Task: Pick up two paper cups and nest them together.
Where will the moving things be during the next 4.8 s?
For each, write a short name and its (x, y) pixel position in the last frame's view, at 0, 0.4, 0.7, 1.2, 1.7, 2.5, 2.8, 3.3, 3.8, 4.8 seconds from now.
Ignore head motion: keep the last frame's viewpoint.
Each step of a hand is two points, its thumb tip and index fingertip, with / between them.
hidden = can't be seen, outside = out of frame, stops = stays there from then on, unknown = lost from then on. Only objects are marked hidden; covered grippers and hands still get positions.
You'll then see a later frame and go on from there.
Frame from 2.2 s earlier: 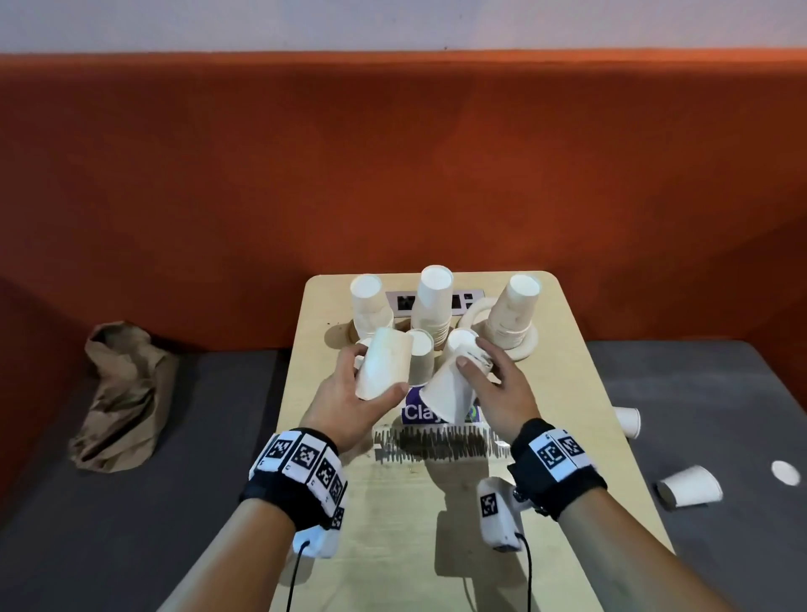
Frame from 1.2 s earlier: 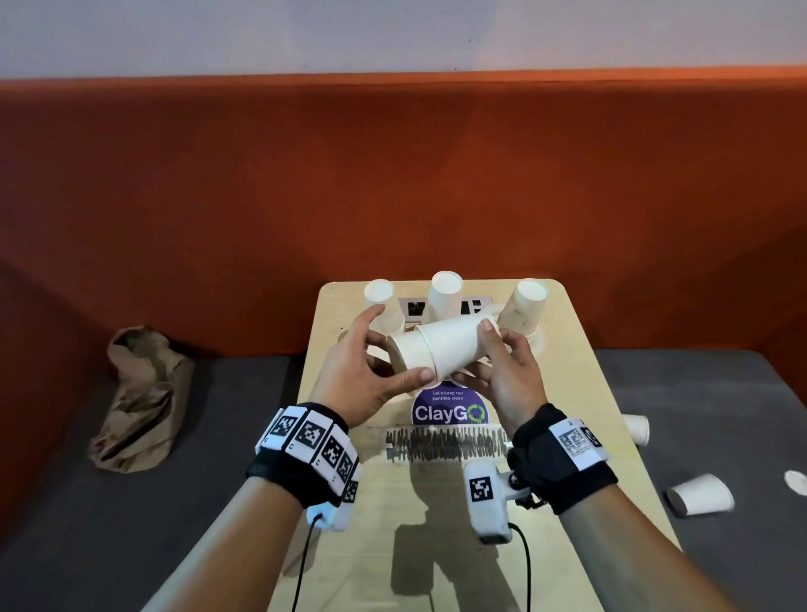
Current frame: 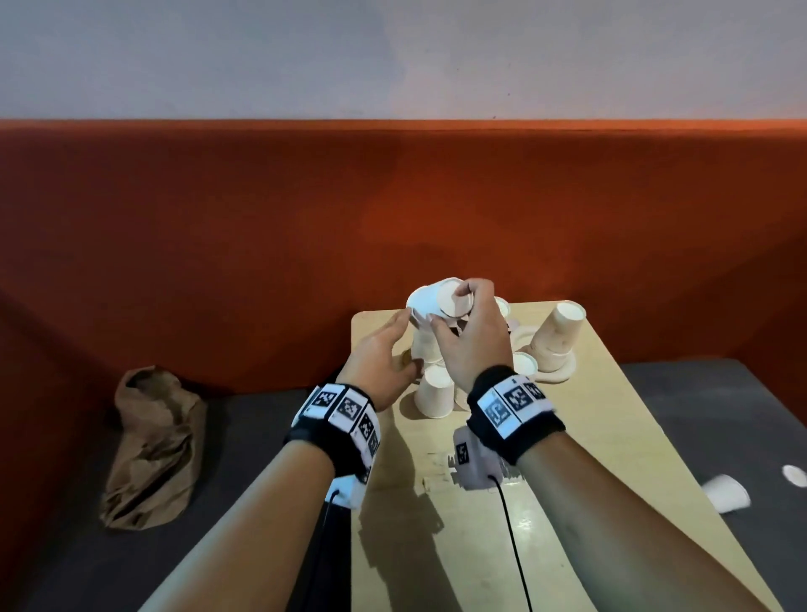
white paper cup: (431, 305) (436, 304) (433, 318) (430, 331) stops
white paper cup: (440, 302) (438, 298) (434, 313) (431, 324) stops
white paper cup: (435, 391) (435, 391) (435, 391) (435, 391) (435, 391) (436, 421) (459, 433) (511, 431) (445, 405) (627, 313)
left hand: (417, 360)/(409, 303) (414, 340)/(419, 282) (413, 353)/(417, 301) (415, 362)/(418, 315) (407, 376)/(411, 334) (393, 426)/(389, 380) (425, 427)/(417, 382) (535, 470)/(500, 411) (445, 401)/(432, 413) (597, 360)/(581, 306)
right hand: (433, 315)/(457, 294) (435, 311)/(444, 290) (429, 323)/(438, 303) (428, 333)/(437, 314) (436, 336)/(447, 327) (430, 420)/(450, 392) (460, 425)/(479, 398) (539, 416)/(559, 432) (510, 388)/(518, 390) (625, 323)/(644, 313)

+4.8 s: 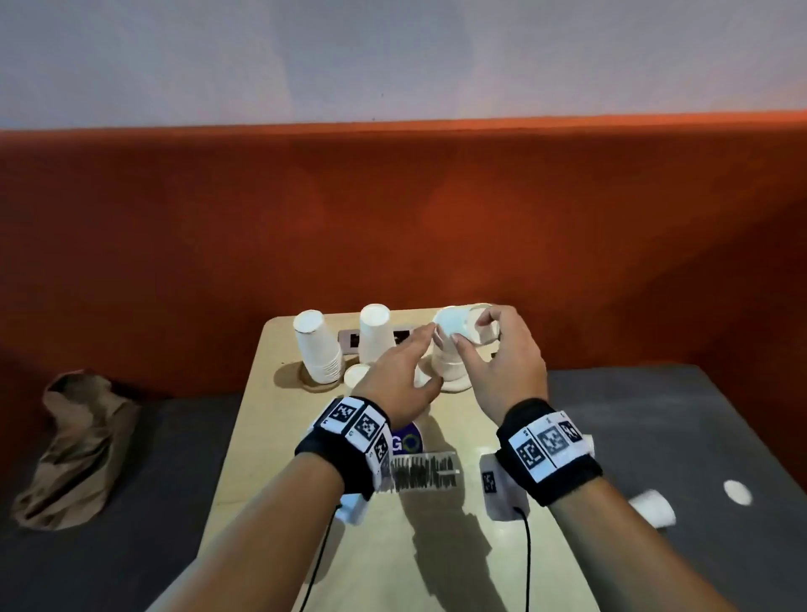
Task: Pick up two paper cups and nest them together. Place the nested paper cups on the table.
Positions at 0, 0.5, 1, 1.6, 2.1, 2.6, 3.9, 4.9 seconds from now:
white paper cup: (463, 326) (457, 300) (450, 320) (454, 320) (450, 324) (450, 324) (450, 324) hidden
white paper cup: (357, 377) (357, 377) (357, 377) (357, 377) (357, 377) (357, 377) (465, 341) (456, 310)
white paper cup: hidden hidden hidden (415, 393) (409, 417) (321, 418) (410, 348) (400, 335)
left hand: (442, 374)/(433, 316) (439, 363)/(440, 302) (443, 370)/(437, 329) (423, 391)/(429, 350) (415, 420)/(414, 367) (325, 411)/(307, 383) (418, 357)/(401, 309) (407, 341)/(389, 297)
right hand: (460, 336)/(480, 325) (450, 309)/(462, 295) (444, 328)/(454, 316) (449, 335)/(456, 319) (438, 412)/(428, 373) (388, 423)/(380, 392) (466, 340)/(474, 323) (455, 309)/(457, 296)

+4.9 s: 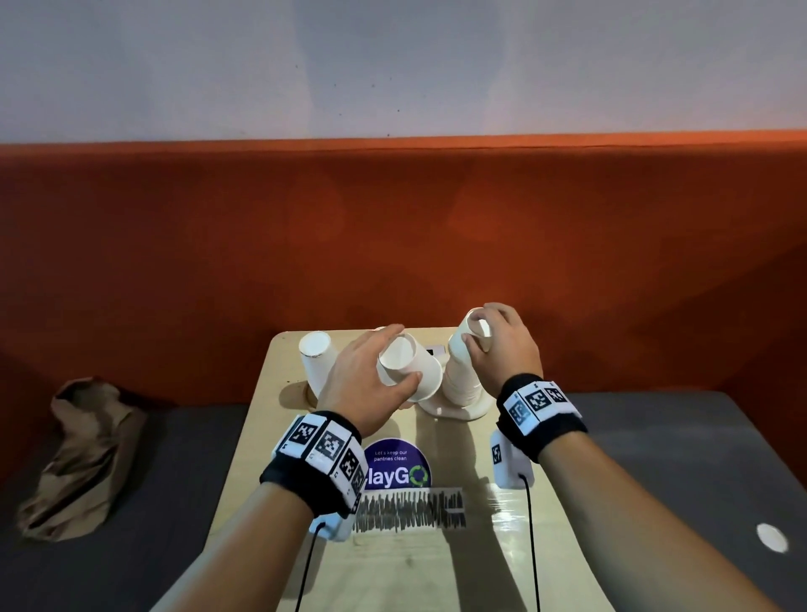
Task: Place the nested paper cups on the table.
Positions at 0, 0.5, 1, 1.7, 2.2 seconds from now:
white paper cup: (410, 365) (426, 356) (413, 347) (367, 322) (304, 318)
left hand: (417, 373)/(400, 325) (433, 364)/(417, 319) (425, 364)/(400, 293) (346, 358)/(321, 298) (308, 395)/(303, 351)
right hand: (469, 337)/(472, 323) (464, 358)/(466, 344) (462, 339)/(463, 323) (374, 315)/(389, 311) (304, 312)/(317, 303)

